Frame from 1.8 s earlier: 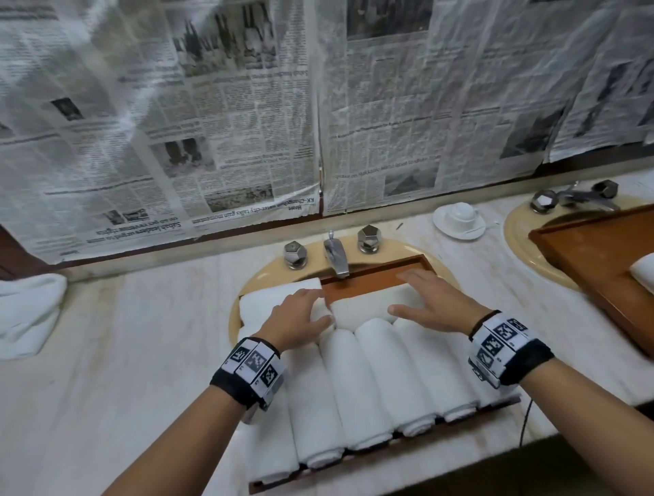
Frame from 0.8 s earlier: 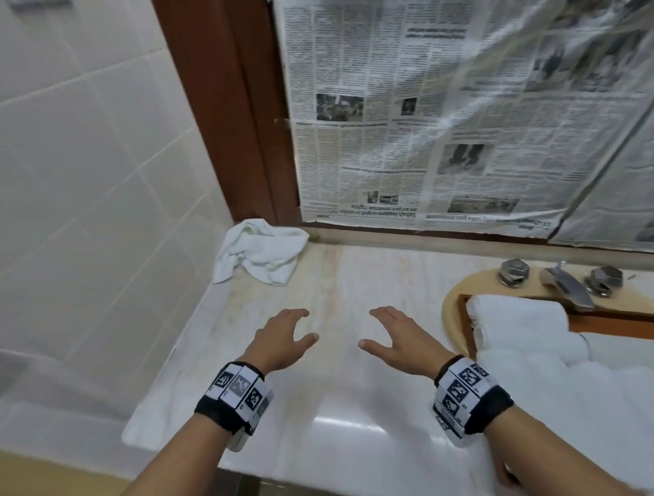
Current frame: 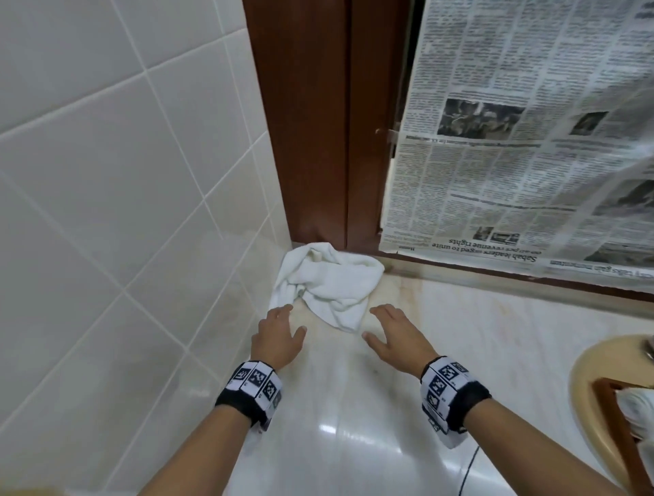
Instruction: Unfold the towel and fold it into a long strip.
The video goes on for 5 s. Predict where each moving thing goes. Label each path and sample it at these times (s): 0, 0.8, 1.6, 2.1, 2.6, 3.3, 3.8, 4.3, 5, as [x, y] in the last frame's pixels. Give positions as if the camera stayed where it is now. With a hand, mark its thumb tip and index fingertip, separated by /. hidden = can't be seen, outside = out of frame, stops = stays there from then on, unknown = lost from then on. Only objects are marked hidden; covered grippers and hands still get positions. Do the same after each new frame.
white hand towel: [327, 283] [354, 316] [374, 411] outside outside outside outside outside outside
left hand: [303, 326]/[289, 306] [308, 307]/[303, 317] [339, 379]/[328, 396] outside outside outside unknown
right hand: [366, 331]/[371, 309] [373, 343]/[383, 343] [451, 411]/[444, 406] outside outside outside unknown

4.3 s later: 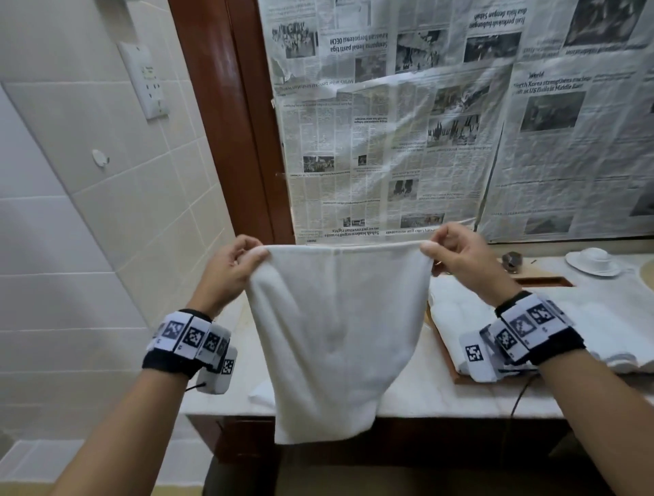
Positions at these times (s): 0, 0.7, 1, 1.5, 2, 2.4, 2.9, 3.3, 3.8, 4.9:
white hand towel: [332, 332] [311, 449] [317, 435] [328, 397] [329, 378] [314, 369] [316, 349] [330, 323] [335, 317] [337, 318]
left hand: [265, 249]/[264, 253] [267, 391]/[267, 397] [263, 369]/[260, 374] [266, 314]/[258, 322] [254, 293]/[255, 296] [247, 281]/[246, 283] [258, 270]/[254, 272] [277, 253]/[274, 253] [291, 257]/[292, 258] [328, 279]/[328, 271]
right hand: [423, 246]/[432, 249] [373, 394]/[379, 397] [391, 366]/[399, 370] [409, 315]/[411, 317] [407, 291]/[410, 293] [394, 280]/[397, 282] [385, 266]/[387, 269] [383, 247]/[386, 250] [380, 256]/[381, 257] [343, 282]/[345, 272]

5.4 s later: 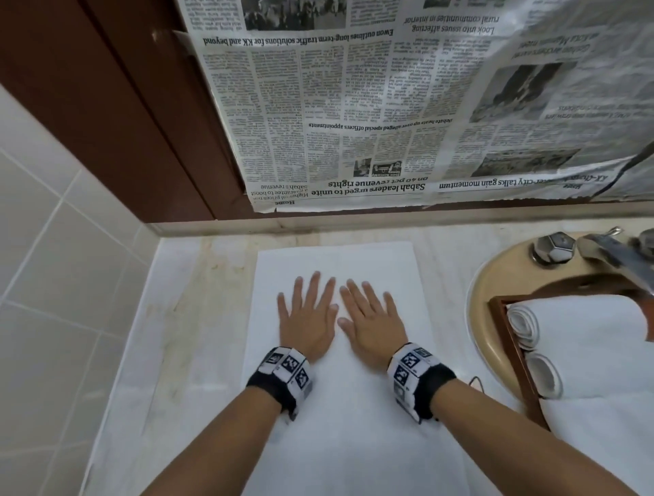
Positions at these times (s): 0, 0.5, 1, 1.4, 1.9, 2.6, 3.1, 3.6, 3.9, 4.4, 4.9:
white hand towel: [345, 376] [345, 406] [347, 433] [348, 441] [349, 457] [354, 483] [353, 448] [349, 406] [347, 388] [346, 376] [345, 362]
left hand: [332, 303]/[330, 278] [336, 346]/[333, 316] [326, 392]/[324, 355] [284, 415]/[271, 378] outside/[301, 450] [313, 443]/[305, 392] [313, 378]/[304, 339] [311, 334]/[304, 304] [310, 316]/[303, 287] [309, 306]/[304, 279] [294, 286]/[287, 262]
right hand: [344, 317]/[346, 289] [344, 357]/[345, 322] [356, 401]/[357, 360] [410, 413]/[419, 369] outside/[406, 451] [400, 460]/[408, 402] [385, 383]/[393, 345] [377, 341]/[387, 307] [375, 322]/[384, 290] [368, 300]/[379, 275] [380, 287]/[386, 261]

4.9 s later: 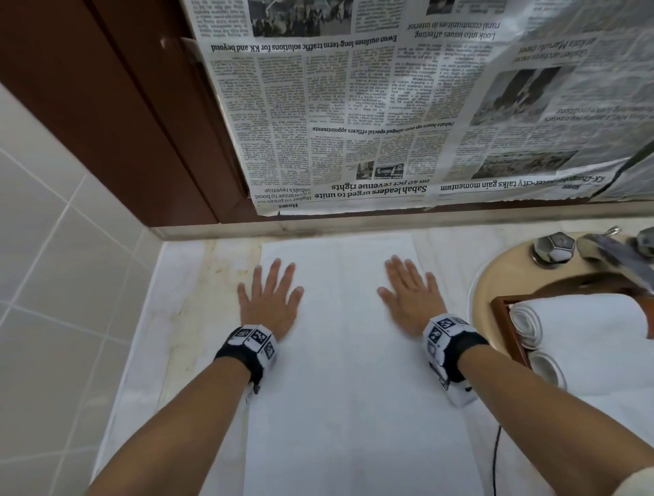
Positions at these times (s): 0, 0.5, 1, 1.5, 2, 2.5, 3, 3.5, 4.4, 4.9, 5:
white hand towel: [349, 363] [351, 363] [361, 374] [368, 356] [369, 359] [302, 366] [289, 363] [286, 361] [291, 344] [293, 355] [294, 357]
left hand: [298, 288]/[290, 264] [290, 319]/[286, 290] [376, 294]/[378, 274] [415, 258]/[423, 259] [405, 253]/[414, 254] [299, 248]/[303, 247] [262, 273]/[259, 271] [245, 270]/[245, 265] [260, 269]/[258, 248] [271, 285]/[268, 262] [256, 283]/[251, 261]
right hand: [383, 289]/[388, 263] [404, 309]/[410, 282] [439, 331]/[445, 331] [439, 324]/[438, 326] [431, 323]/[436, 326] [313, 315]/[319, 320] [262, 333]/[267, 336] [256, 330]/[262, 333] [292, 268]/[298, 246] [293, 292]/[296, 268] [307, 290]/[310, 266]

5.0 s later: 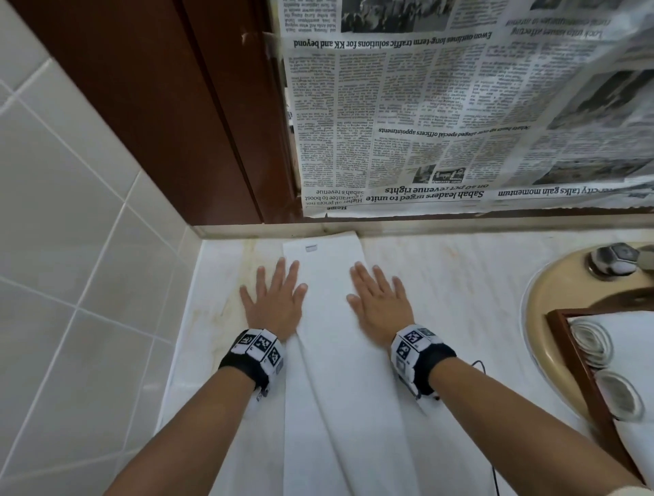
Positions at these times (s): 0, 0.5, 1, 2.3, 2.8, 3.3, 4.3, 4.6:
white hand towel: [339, 363] [350, 375] [391, 384] [392, 393] [393, 390] [388, 387] [388, 406] [402, 406]
left hand: [300, 286]/[293, 263] [299, 327]/[294, 300] [364, 361]/[345, 331] [329, 315]/[342, 322] [345, 325]/[337, 314] [363, 318]/[364, 292] [361, 372]/[356, 336] [376, 345]/[369, 313]
right hand: [353, 295]/[354, 270] [374, 337]/[374, 303] [422, 341]/[419, 306] [350, 369]/[351, 369] [349, 380]/[347, 376] [382, 323]/[377, 295] [421, 389]/[414, 352] [436, 346]/[430, 317]

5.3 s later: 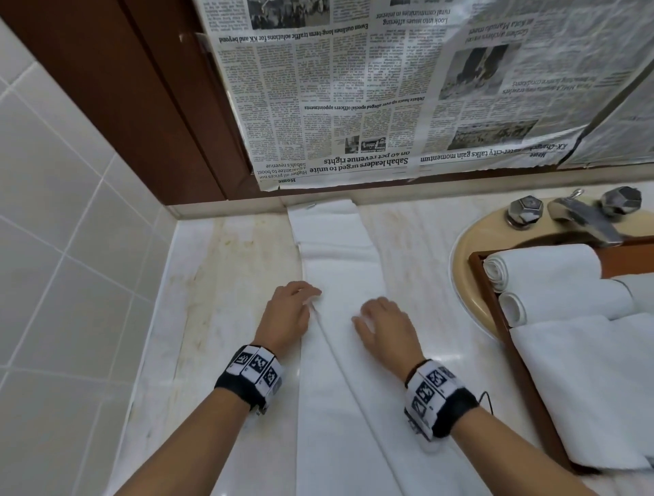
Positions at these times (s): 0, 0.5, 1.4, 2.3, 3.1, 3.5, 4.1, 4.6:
white hand towel: [347, 353] [348, 360] [331, 351] [333, 354] [328, 337] [337, 339] [346, 354] [347, 367]
left hand: [304, 307]/[318, 294] [310, 310]/[316, 309] [295, 320]/[294, 315] [299, 302]/[294, 278] [296, 324]/[293, 297] [304, 284]/[300, 261] [293, 320]/[308, 306] [303, 331]/[309, 327]
right hand: [355, 318]/[364, 312] [330, 355]/[337, 357] [287, 382]/[291, 373] [351, 303]/[352, 277] [344, 343]/[347, 319] [344, 295]/[351, 270] [335, 334]/[345, 327] [317, 362]/[323, 363]

